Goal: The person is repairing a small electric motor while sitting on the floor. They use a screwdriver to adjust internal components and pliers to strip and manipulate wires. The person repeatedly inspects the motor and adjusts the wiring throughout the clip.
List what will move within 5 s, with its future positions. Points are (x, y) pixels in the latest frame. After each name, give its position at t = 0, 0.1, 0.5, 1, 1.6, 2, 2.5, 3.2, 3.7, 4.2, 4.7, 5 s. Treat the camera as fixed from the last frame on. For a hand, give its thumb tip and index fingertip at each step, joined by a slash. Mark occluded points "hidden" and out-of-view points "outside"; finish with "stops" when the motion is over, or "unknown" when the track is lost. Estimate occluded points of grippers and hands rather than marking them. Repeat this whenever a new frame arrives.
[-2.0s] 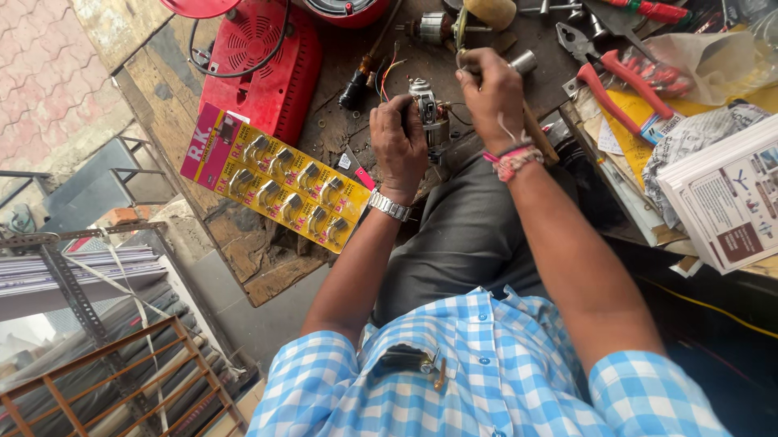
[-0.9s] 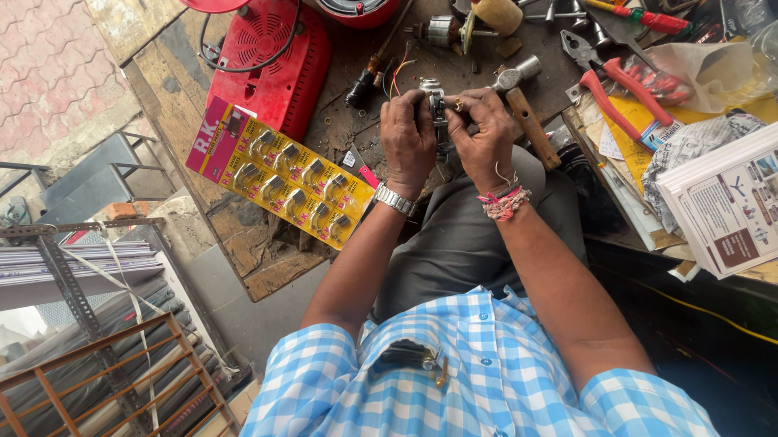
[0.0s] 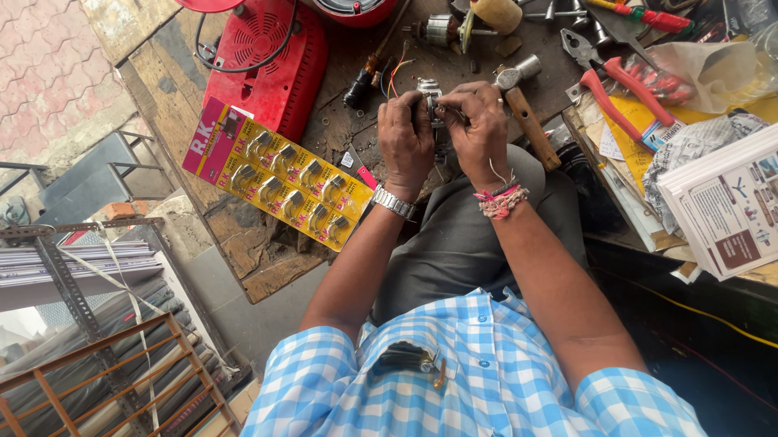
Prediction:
left hand: (424, 103)/(420, 96) (424, 103)/(419, 95) (423, 104)/(418, 96) (422, 104)/(418, 97) (422, 104)/(419, 96) (421, 108)/(425, 83) (430, 110)/(431, 95) (452, 123)/(440, 95) stops
right hand: (438, 109)/(439, 97) (437, 112)/(441, 97) (440, 109)/(444, 99) (434, 109)/(444, 102) (458, 118)/(460, 77) (446, 113)/(444, 87) (446, 112)/(449, 94) (456, 127)/(454, 107) (459, 128)/(458, 110) (462, 124)/(463, 110) (463, 121)/(463, 108) (464, 124)/(475, 95)

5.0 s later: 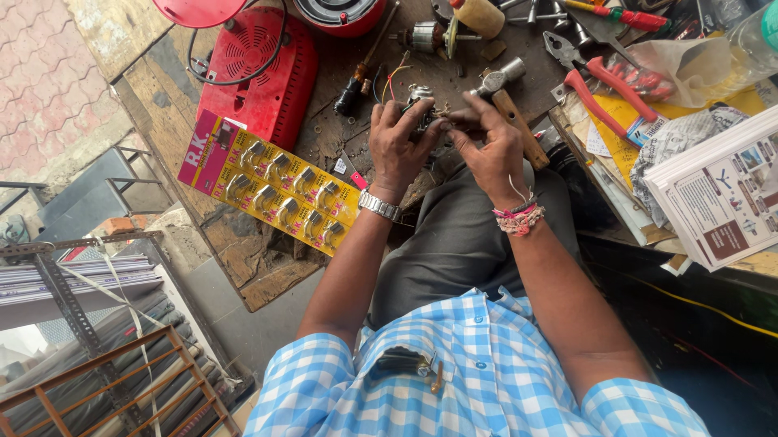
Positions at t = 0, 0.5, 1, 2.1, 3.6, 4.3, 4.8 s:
right hand: (453, 127)/(462, 98) (463, 100)/(451, 96) (453, 111)/(449, 107) stops

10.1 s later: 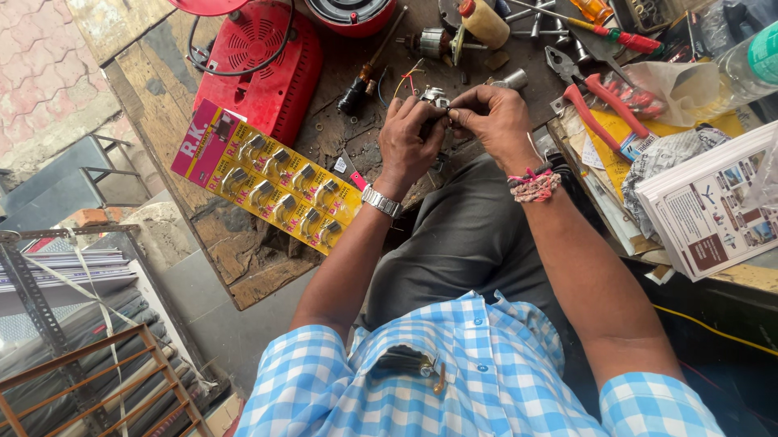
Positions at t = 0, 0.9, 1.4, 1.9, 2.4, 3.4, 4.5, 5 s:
red-handled pliers: (588, 95) (588, 95) (588, 95) (588, 95) (588, 95) (508, 162) (431, 178) (435, 203)
left hand: (443, 122)/(438, 114) (442, 124)/(435, 117) (436, 123)/(433, 103) (440, 135)/(435, 101) (441, 135)/(435, 102) (439, 133)/(428, 101) stops
right hand: (452, 113)/(451, 107) (461, 110)/(458, 106) (540, 105)/(552, 83) (459, 123)/(465, 114) (512, 117)/(524, 91) (518, 184)/(498, 197) (445, 194)/(422, 208) (445, 230)/(420, 231)

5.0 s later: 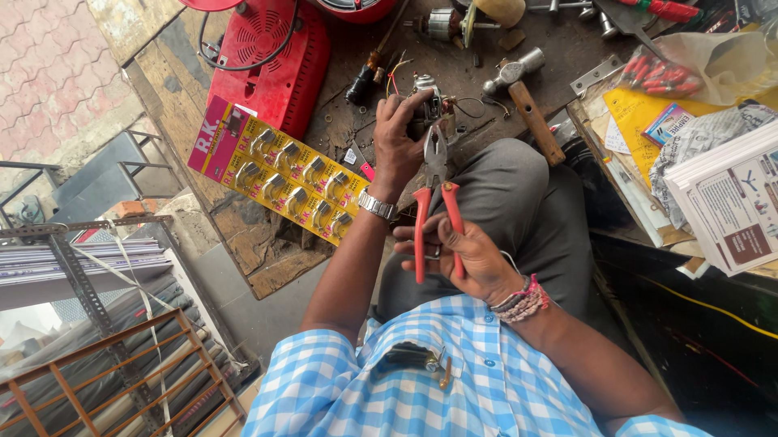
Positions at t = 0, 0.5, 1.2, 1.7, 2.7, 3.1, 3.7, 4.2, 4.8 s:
red-handled pliers: (436, 194) (440, 173) (432, 169) (436, 190) (425, 170) (420, 173) (446, 217) (610, 88) (611, 67)
right hand: (446, 221)/(422, 223) (456, 201)/(429, 206) (439, 191)/(429, 199) (448, 212)/(430, 221) (433, 191)/(417, 201) (421, 191)/(403, 198) (451, 242)/(433, 241) (589, 135)/(620, 101) (492, 102)/(503, 97)

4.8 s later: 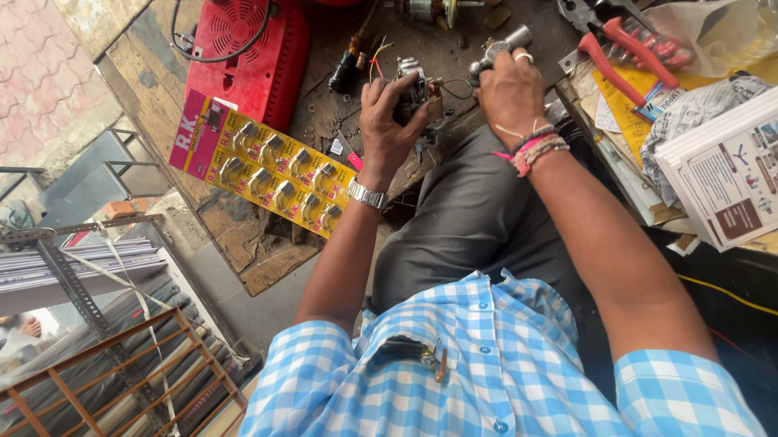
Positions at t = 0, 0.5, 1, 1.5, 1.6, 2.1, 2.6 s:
right hand: (479, 87)/(490, 81) (479, 65)/(484, 58) (443, 91)/(444, 81) (442, 84)/(448, 80) (441, 88)/(449, 82) (438, 86)/(440, 81) (434, 87)/(430, 73)

